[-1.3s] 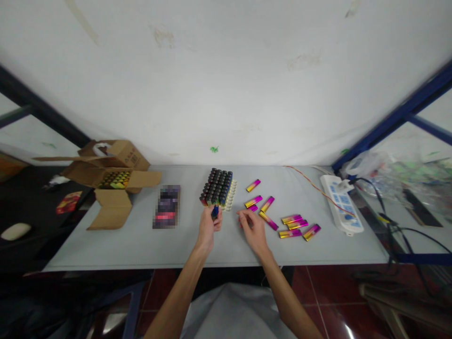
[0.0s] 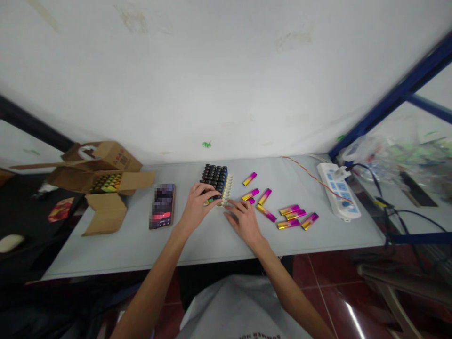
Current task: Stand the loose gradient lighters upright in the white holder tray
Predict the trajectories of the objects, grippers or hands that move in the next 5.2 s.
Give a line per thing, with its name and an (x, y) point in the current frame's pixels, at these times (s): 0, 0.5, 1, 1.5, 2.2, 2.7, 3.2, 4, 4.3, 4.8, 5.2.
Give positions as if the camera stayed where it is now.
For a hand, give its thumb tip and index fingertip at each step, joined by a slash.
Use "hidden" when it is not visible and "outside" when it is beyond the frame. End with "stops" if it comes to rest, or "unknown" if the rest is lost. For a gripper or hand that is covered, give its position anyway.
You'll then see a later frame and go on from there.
pink-gold gradient lighter: (249, 179) (249, 179) (249, 179) (249, 179) (246, 183) (232, 197) (244, 183) (241, 188) (239, 180) (234, 170) (230, 172)
left hand: (221, 200)/(221, 195) (221, 205)/(222, 201) (219, 202)/(222, 192) (214, 202)/(198, 186) (215, 207)/(219, 203) (239, 205)/(237, 208) (206, 176)/(208, 173) (198, 172)/(205, 166) (195, 173)/(206, 169) (200, 174)/(206, 169) (202, 176)/(206, 169)
right hand: (227, 214)/(223, 207) (228, 214)/(223, 207) (229, 213)/(224, 208) (252, 191)/(246, 185) (250, 186)/(250, 181) (236, 192)/(232, 194) (235, 177)/(240, 189) (233, 186)/(238, 194) (234, 181)/(233, 182) (233, 167)/(234, 171) (230, 171)/(230, 174)

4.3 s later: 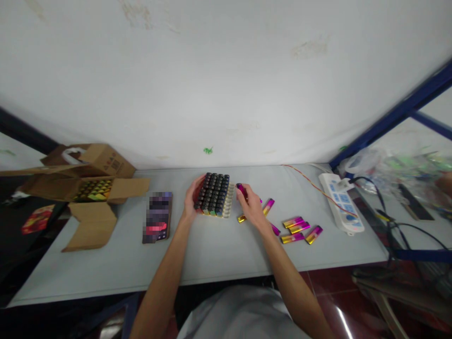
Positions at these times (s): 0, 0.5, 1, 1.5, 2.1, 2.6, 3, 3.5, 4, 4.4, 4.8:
pink-gold gradient lighter: (242, 191) (238, 180) (233, 181) stops
pink-gold gradient lighter: (251, 205) (251, 205) (251, 205) (253, 204) (252, 198) (250, 200) (248, 202) (248, 202) (243, 194) (236, 185) (232, 185)
right hand: (237, 192)/(236, 191) (237, 176)/(236, 179) (232, 180)/(232, 182) (258, 205)/(255, 199) (253, 193)/(251, 191) unknown

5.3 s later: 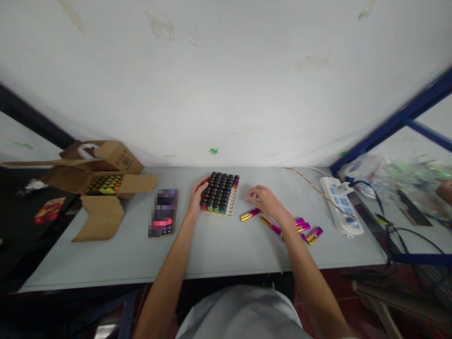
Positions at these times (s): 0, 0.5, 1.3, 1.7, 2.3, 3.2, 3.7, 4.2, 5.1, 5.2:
pink-gold gradient lighter: (249, 215) (245, 209) (251, 195) (252, 198) (253, 202) (248, 193) (237, 188) stops
right hand: (245, 199)/(245, 197) (248, 211)/(249, 209) (249, 188)/(242, 187) unknown

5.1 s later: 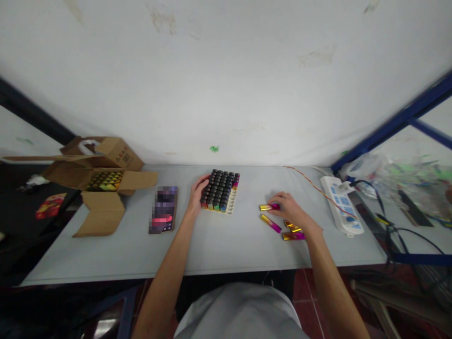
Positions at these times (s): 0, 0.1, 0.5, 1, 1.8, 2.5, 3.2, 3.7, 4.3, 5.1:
pink-gold gradient lighter: (270, 207) (270, 206) (267, 193) (246, 195) (250, 201) (249, 201) (247, 200) (248, 201) (247, 197) (238, 189)
right hand: (268, 209)/(268, 206) (269, 207)/(270, 205) (263, 193)/(263, 190) (242, 191)/(240, 201) (242, 198)/(246, 208) (241, 198)/(245, 208) (239, 196)/(245, 207) (241, 198)/(246, 208) (239, 196)/(241, 199) (239, 191)/(237, 189)

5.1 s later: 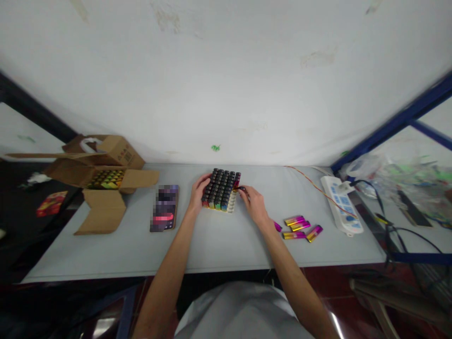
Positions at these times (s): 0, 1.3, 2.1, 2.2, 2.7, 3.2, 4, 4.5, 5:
pink-gold gradient lighter: (277, 226) (277, 226) (246, 203) (246, 202) (256, 190) (253, 194) (253, 198) stops
pink-gold gradient lighter: (295, 220) (294, 220) (256, 198) (257, 198) (260, 197) (264, 195) stops
pink-gold gradient lighter: (300, 226) (299, 226) (260, 203) (262, 203) (269, 200) stops
pink-gold gradient lighter: (294, 235) (291, 234) (275, 223) (272, 221) (257, 211) stops
pink-gold gradient lighter: (314, 234) (319, 231) (278, 201) stops
right hand: (241, 190)/(238, 188) (287, 232)/(292, 214) (245, 208)/(249, 199) (247, 205)/(248, 202) (256, 187)/(254, 190) (245, 191)/(248, 201) (245, 196)/(250, 206) stops

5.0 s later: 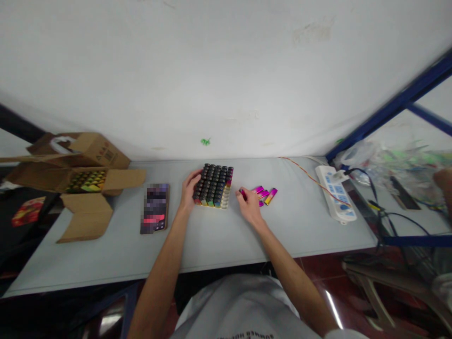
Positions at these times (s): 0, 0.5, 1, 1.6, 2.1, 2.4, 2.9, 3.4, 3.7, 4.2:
pink-gold gradient lighter: (244, 195) (243, 195) (238, 189) (231, 187) (227, 186) stops
pink-gold gradient lighter: (270, 196) (270, 196) (270, 196) (270, 196) (270, 196) (268, 199) (279, 193) (249, 186) (245, 195) (244, 196)
right hand: (237, 192)/(242, 201) (235, 192)/(241, 201) (234, 189)/(233, 190) (231, 189)/(230, 189) (238, 190)/(239, 189) (269, 199)/(266, 194) (274, 192)/(275, 190) (241, 183)/(244, 195) (239, 191)/(244, 202) (236, 190)/(243, 201)

